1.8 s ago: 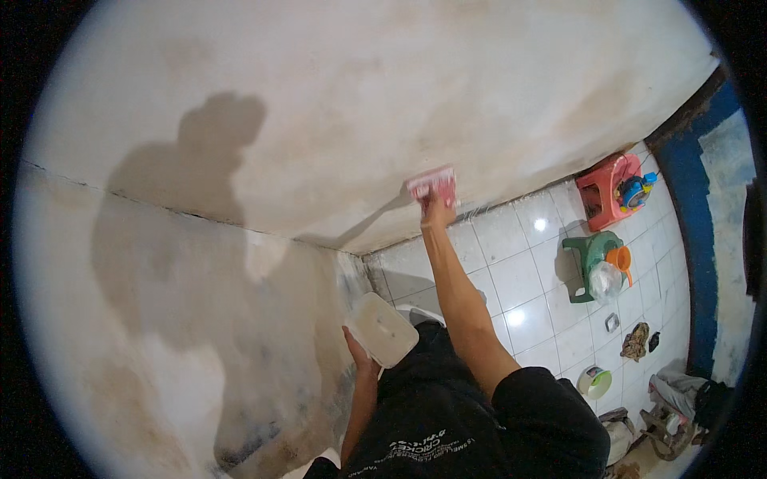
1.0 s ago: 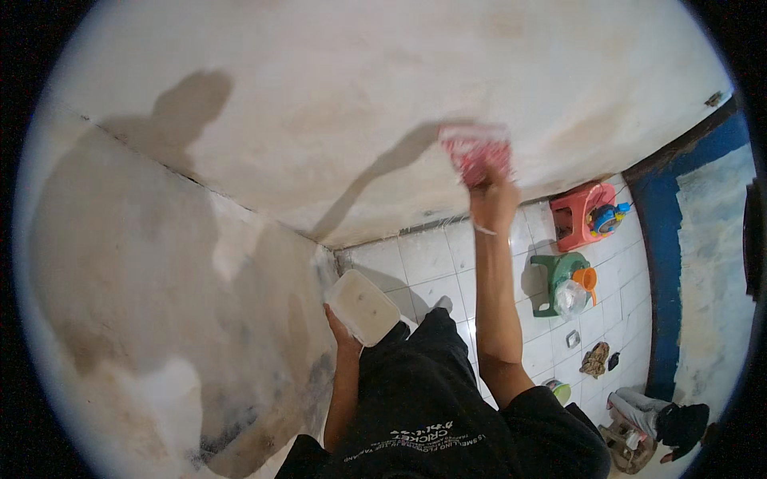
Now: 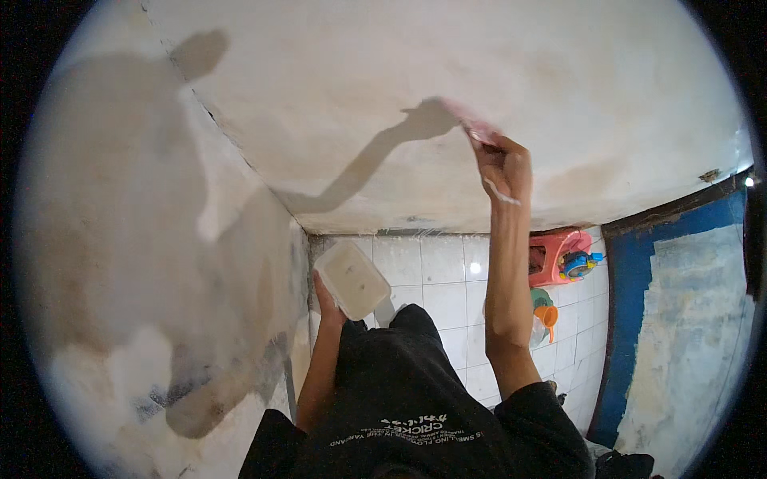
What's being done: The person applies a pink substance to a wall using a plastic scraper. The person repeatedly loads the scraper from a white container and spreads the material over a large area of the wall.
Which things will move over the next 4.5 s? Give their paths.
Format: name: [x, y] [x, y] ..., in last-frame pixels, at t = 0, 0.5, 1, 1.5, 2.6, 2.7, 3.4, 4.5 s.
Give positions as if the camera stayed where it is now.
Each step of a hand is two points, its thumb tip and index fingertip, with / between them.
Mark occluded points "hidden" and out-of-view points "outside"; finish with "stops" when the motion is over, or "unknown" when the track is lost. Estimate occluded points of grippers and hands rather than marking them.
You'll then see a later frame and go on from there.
pink plastic scraper: [473, 123] [459, 256] [461, 259] [455, 261] [436, 239] [439, 236] [452, 219] [500, 139]
white plastic container: [352, 279] [431, 259] [450, 261] [449, 258] [435, 240] [435, 239] [387, 237] [340, 256]
left hand: [315, 270]/[339, 258] [384, 251]/[412, 232] [409, 257]/[434, 240] [409, 248]/[433, 237] [397, 222]/[427, 220] [397, 222]/[427, 220] [348, 224]/[370, 215] [301, 254]/[321, 241]
right hand: [495, 132]/[482, 126] [467, 254]/[470, 243] [468, 259]/[469, 248] [460, 260]/[463, 247] [443, 238]/[447, 230] [442, 237]/[446, 229] [470, 225]/[460, 215] [523, 154]/[506, 139]

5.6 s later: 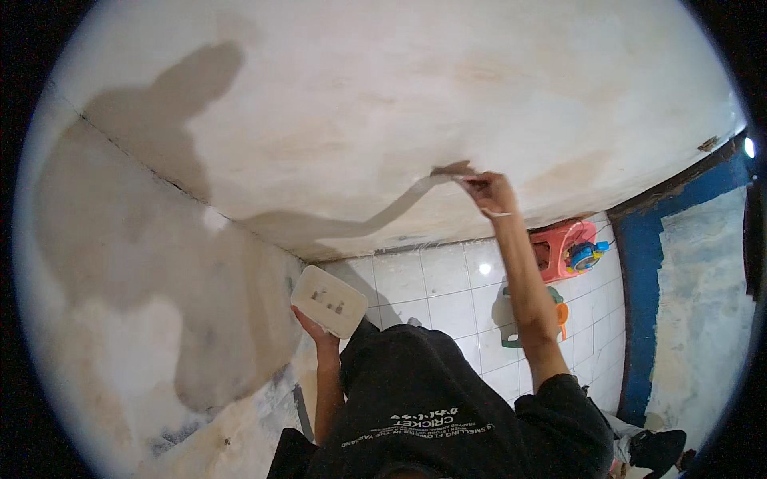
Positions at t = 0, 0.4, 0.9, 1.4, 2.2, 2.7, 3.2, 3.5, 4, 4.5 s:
pink plastic scraper: [460, 177] [475, 207] [505, 182] [467, 167] [530, 191] [548, 184] [539, 185] [552, 196] [579, 155] [565, 254]
white plastic container: [328, 302] [328, 303] [325, 307] [326, 306] [361, 310] [407, 309] [435, 313] [440, 311] [449, 337] [485, 347]
left hand: [291, 308]/[308, 290] [291, 308]/[307, 290] [288, 311]/[306, 292] [289, 312]/[307, 295] [326, 316]/[338, 297] [374, 316]/[383, 296] [403, 320]/[409, 299] [408, 318]/[417, 299] [420, 346]/[426, 325] [457, 353]/[465, 334]
right hand: [476, 174]/[466, 171] [483, 202]/[471, 202] [522, 189]/[513, 181] [486, 175]/[471, 166] [540, 195]/[533, 190] [556, 196]/[550, 191] [549, 179]/[541, 177] [559, 198]/[552, 192] [589, 160]/[584, 157] [572, 263]/[571, 257]

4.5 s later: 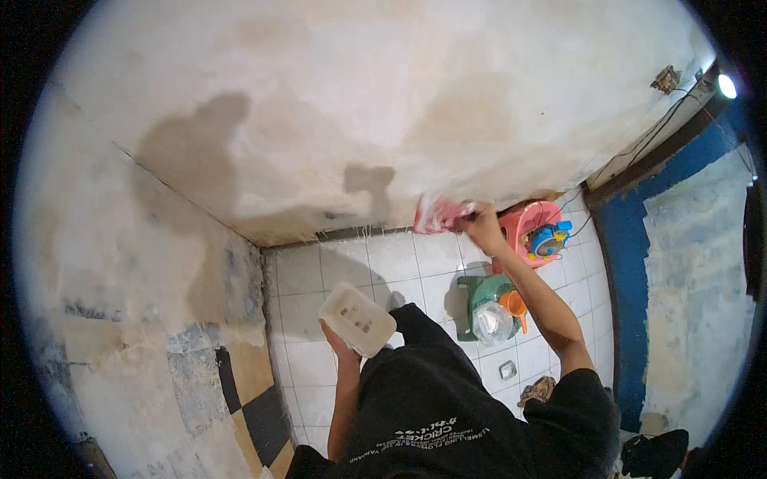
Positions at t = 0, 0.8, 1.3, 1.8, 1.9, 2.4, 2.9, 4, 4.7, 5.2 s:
pink plastic scraper: [440, 214] [466, 96] [473, 108] [481, 121] [495, 101] [493, 143] [526, 138] [618, 20] [592, 18] [577, 17]
white plastic container: [357, 320] [349, 301] [368, 267] [369, 261] [364, 261] [367, 262] [371, 259] [374, 259] [370, 258] [368, 254]
left hand: [320, 319]/[336, 303] [316, 311]/[328, 291] [334, 273]/[346, 255] [334, 266]/[346, 251] [330, 267]/[341, 251] [335, 265]/[347, 250] [340, 261]/[353, 245] [342, 260]/[353, 245] [338, 258]/[350, 243] [337, 256]/[350, 240]
right hand: [453, 226]/[450, 217] [484, 103]/[485, 99] [482, 115]/[484, 109] [497, 128]/[491, 119] [511, 101]/[507, 90] [502, 150]/[495, 142] [530, 147]/[524, 141] [629, 19]/[630, 13] unknown

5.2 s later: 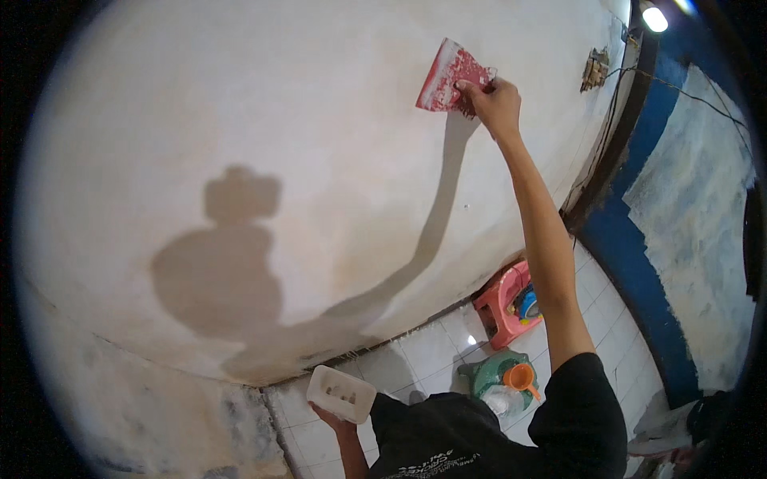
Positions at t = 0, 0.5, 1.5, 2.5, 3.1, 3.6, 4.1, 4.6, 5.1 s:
pink plastic scraper: [451, 79] [504, 61] [252, 208] [395, 425] [425, 378] [475, 328] [498, 310] [485, 310] [459, 336]
white plastic container: [340, 395] [325, 419] [313, 443] [396, 422] [430, 377] [465, 341] [491, 322] [484, 322] [471, 326]
left hand: [310, 404]/[321, 385] [296, 427]/[305, 410] [283, 451]/[292, 432] [353, 420]/[382, 400] [387, 377]/[416, 358] [430, 338]/[455, 321] [456, 324]/[474, 309] [449, 334]/[461, 317] [438, 342]/[450, 329]
right hand: [461, 84]/[474, 89] [507, 76]/[504, 63] [256, 234]/[247, 207] [401, 421]/[406, 420] [431, 375]/[438, 374] [484, 328]/[486, 326] [503, 319]/[504, 309] [493, 329]/[492, 310] [467, 351]/[465, 340]

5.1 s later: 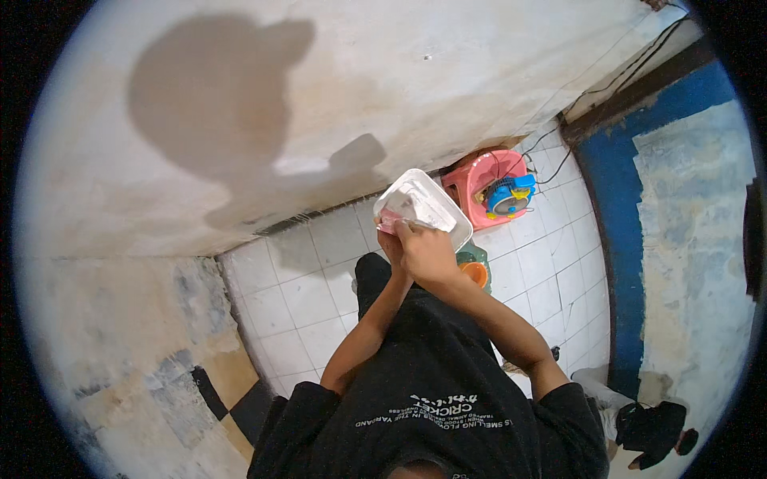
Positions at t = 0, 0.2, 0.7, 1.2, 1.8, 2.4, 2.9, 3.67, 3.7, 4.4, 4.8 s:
pink plastic scraper: [395, 223] [428, 197] [408, 203] [427, 184] [415, 195] [393, 209] [404, 194] [409, 205] [404, 212] [450, 192] [454, 195]
white plastic container: [422, 211] [424, 211] [426, 209] [421, 206] [417, 198] [410, 199] [410, 198] [411, 192] [411, 192] [414, 193] [422, 191]
left hand: [379, 222]/[396, 209] [383, 216]/[402, 200] [384, 213]/[402, 202] [388, 206]/[403, 196] [365, 208]/[389, 185] [360, 209]/[383, 190] [356, 208]/[378, 187] [356, 201]/[385, 176] [357, 201]/[386, 176] [362, 198]/[383, 172] [368, 195]/[390, 172]
right hand: [402, 244]/[403, 229] [438, 221]/[435, 202] [423, 220]/[422, 204] [438, 207]/[433, 191] [427, 221]/[423, 198] [403, 233]/[403, 210] [415, 222]/[415, 200] [414, 231]/[413, 203] [410, 236]/[409, 209] [458, 202]/[454, 185] [459, 205]/[456, 189]

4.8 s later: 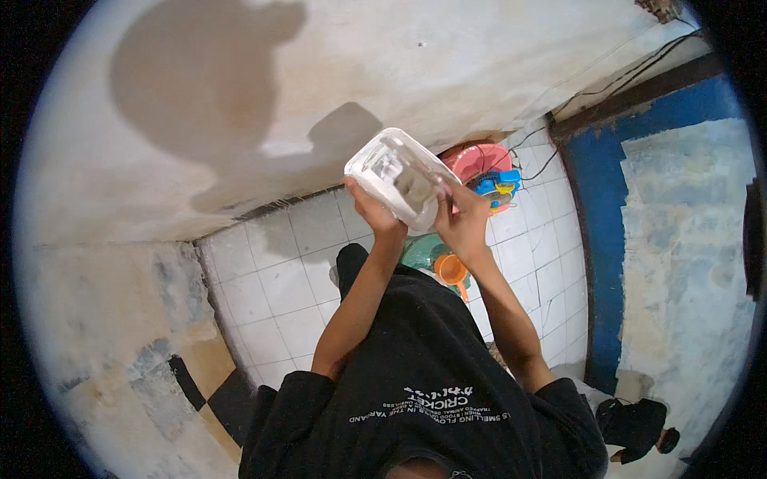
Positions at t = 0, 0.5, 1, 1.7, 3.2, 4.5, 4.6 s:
pink plastic scraper: [436, 183] [425, 193] [426, 192] [416, 191] [423, 203] [409, 193] [408, 195]
white plastic container: [401, 178] [401, 177] [412, 202] [423, 198] [422, 207] [399, 202] [401, 202]
left hand: [346, 182]/[369, 158] [347, 181]/[369, 160] [366, 195]/[396, 180] [377, 182]/[415, 174] [377, 188]/[416, 181] [355, 187]/[397, 177] [357, 188]/[399, 177]
right hand: [441, 194]/[438, 177] [433, 205]/[431, 191] [437, 204]/[437, 191] [417, 204]/[427, 188] [416, 218]/[429, 196] [414, 203]/[417, 192] [416, 204]/[420, 194]

